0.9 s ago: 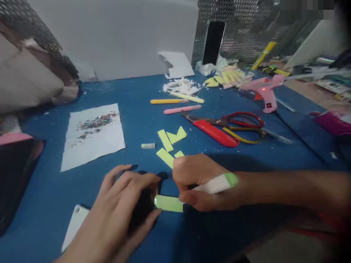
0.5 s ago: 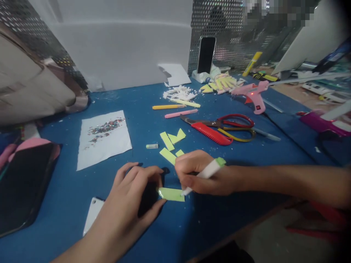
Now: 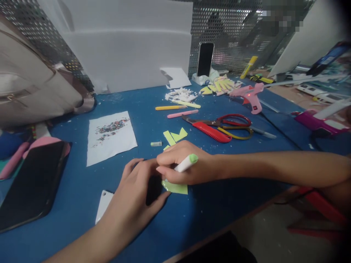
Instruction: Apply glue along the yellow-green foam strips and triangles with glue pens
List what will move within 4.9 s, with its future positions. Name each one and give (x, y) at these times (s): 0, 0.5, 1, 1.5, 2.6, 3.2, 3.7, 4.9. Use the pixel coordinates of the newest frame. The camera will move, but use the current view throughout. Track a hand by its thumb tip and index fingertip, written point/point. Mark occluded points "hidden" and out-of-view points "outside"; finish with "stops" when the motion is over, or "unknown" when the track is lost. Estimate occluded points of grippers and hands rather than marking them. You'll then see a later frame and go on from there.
white pen with green end: (182, 168) (182, 169) (182, 170) (184, 171) (188, 166) (189, 164) (188, 166) (222, 135)
yellow-green foam strip: (175, 188) (175, 187) (175, 187) (175, 187) (175, 186) (175, 186) (174, 186) (177, 180)
left hand: (166, 183)/(162, 171) (164, 185)/(162, 173) (163, 184)/(163, 171) (162, 185)/(163, 166) (162, 185)/(162, 167) (162, 184)/(162, 167) (163, 185)/(162, 168) (158, 181)/(161, 159)
right hand: (158, 171)/(176, 171) (160, 171)/(176, 175) (160, 172)/(176, 175) (162, 174)/(178, 176) (167, 170)/(185, 168) (163, 171)/(184, 170) (162, 176)/(182, 173) (201, 127)/(207, 150)

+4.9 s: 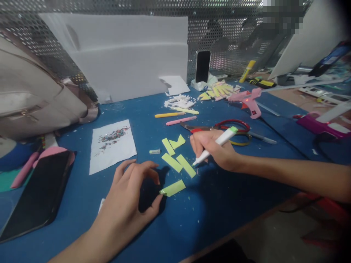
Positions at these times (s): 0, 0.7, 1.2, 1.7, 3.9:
white pen with green end: (216, 145) (223, 148) (223, 147) (221, 147) (217, 145)
yellow-green foam strip: (173, 188) (167, 175) (164, 168) stops
white foam triangle: (102, 205) (102, 205) (102, 205) (134, 206) (168, 199)
left hand: (156, 190)/(158, 169) (160, 172)/(177, 154) unknown
right hand: (194, 138)/(202, 159) (204, 139)/(208, 159) (206, 139)/(208, 160) (204, 138)/(205, 158) (201, 139)/(204, 158)

